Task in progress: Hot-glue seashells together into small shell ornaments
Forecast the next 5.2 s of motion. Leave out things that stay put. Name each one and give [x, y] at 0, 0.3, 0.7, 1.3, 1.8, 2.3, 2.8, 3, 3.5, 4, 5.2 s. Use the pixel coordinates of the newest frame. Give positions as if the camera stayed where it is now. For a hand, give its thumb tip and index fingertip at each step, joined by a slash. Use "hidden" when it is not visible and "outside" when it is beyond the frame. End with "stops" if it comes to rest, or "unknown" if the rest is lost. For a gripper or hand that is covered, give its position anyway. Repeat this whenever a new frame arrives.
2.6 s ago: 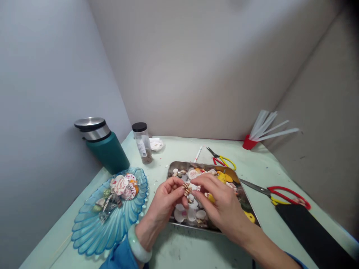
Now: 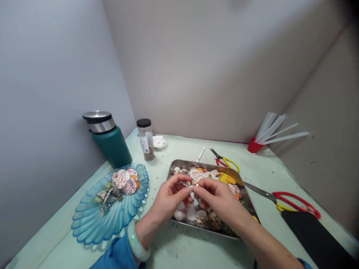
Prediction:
small brown spotted shell ornament: [191, 185] [190, 184] [192, 184] [192, 185] [192, 183] [191, 183] [190, 184] [190, 185] [190, 185] [190, 183] [128, 203]
left hand: [194, 188]/[192, 181] [193, 186]/[194, 181] [193, 185]/[196, 180] [194, 187]/[196, 181] [193, 183]/[194, 178] [194, 186]/[196, 181] [196, 189]/[197, 183] [196, 188]/[197, 183] [196, 189]/[197, 181] [198, 186]/[194, 182] [191, 244]/[195, 252]
right hand: [194, 187]/[199, 198] [195, 185]/[195, 182] [196, 185]/[193, 185] [196, 185]/[193, 186] [198, 186]/[194, 182] [199, 185]/[193, 186] [199, 186]/[192, 189] [198, 186]/[191, 190] [197, 187]/[190, 189] [220, 176]/[212, 175] [228, 185]/[221, 182]

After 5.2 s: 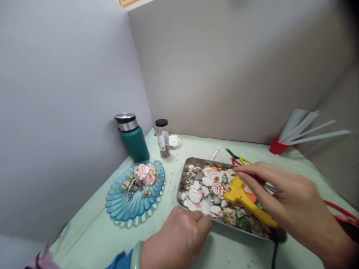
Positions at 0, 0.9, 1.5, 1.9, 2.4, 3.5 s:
yellow hot glue gun: [238, 194] [238, 192] [240, 189] [239, 190] [236, 186] [227, 193]
left hand: [205, 232]/[209, 239] [220, 182]/[215, 181] [196, 138]/[195, 133] [200, 142]/[197, 139] [206, 185]/[210, 184] [206, 180]/[205, 184]
right hand: [242, 177]/[235, 175] [251, 201]/[248, 192] [255, 196]/[249, 197] [247, 199]/[251, 202] [255, 203]/[250, 186] [341, 194]/[343, 199]

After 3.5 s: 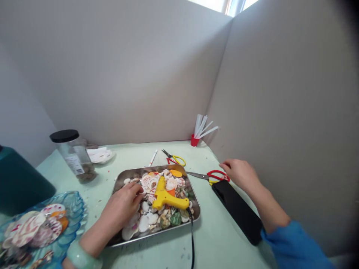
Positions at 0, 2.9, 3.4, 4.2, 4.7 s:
yellow hot glue gun: [164, 197] [164, 197] [164, 197] [164, 197] [156, 198]
left hand: [141, 192]/[142, 196] [132, 202]/[138, 202] [137, 196]/[138, 192] [128, 209]/[132, 211] [133, 213]/[137, 212]
right hand: [219, 166]/[220, 168] [162, 216]/[146, 239] [151, 195]/[145, 192] [155, 207]/[156, 218] [167, 196]/[169, 195]

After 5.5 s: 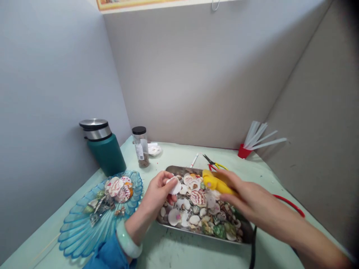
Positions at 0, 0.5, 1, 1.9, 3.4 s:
yellow hot glue gun: [217, 184] [223, 186] [207, 193] hidden [205, 192]
white scallop shell: [174, 186] [183, 188] stops
left hand: [180, 179]/[174, 180] [189, 185]/[186, 190] [189, 185]/[188, 190] [191, 188]/[192, 190] [190, 185]/[191, 191]
right hand: [223, 192]/[216, 172] [216, 197]/[206, 193] [202, 211]/[196, 205] unknown

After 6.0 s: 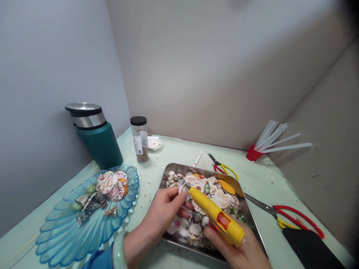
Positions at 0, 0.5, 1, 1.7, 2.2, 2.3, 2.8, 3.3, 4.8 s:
yellow hot glue gun: [218, 215] [218, 213] [219, 213] [223, 210] [223, 211] [222, 211] [224, 208] stops
left hand: [193, 190]/[193, 199] [191, 189]/[192, 196] [186, 185]/[187, 192] [183, 184]/[179, 194] [183, 184]/[179, 194] stops
right hand: [206, 227]/[209, 232] [207, 225]/[212, 232] [207, 226]/[208, 229] [211, 223]/[209, 220] [211, 223]/[207, 217] [211, 223]/[208, 220] [213, 220]/[213, 230] [212, 219]/[215, 228] [213, 220]/[210, 219]

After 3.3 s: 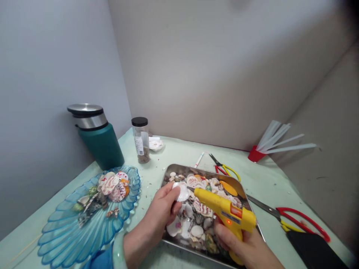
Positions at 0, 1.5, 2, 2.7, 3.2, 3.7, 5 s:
yellow hot glue gun: [227, 210] [227, 210] [226, 211] [227, 210] [227, 212] [228, 211] [214, 227]
white scallop shell: [181, 192] [180, 190] [182, 194] [186, 196] [183, 193] [180, 188] [171, 181]
left hand: [183, 186]/[179, 197] [184, 185]/[177, 195] [186, 188]/[180, 198] [189, 193]/[187, 203] [185, 189]/[182, 199] [181, 185]/[180, 196] [173, 179]/[173, 189]
right hand: [214, 221]/[217, 230] [215, 222]/[211, 221] [214, 224]/[209, 222] [212, 225]/[209, 225] [213, 226]/[209, 226] [215, 220]/[210, 219] [197, 205]/[197, 197]

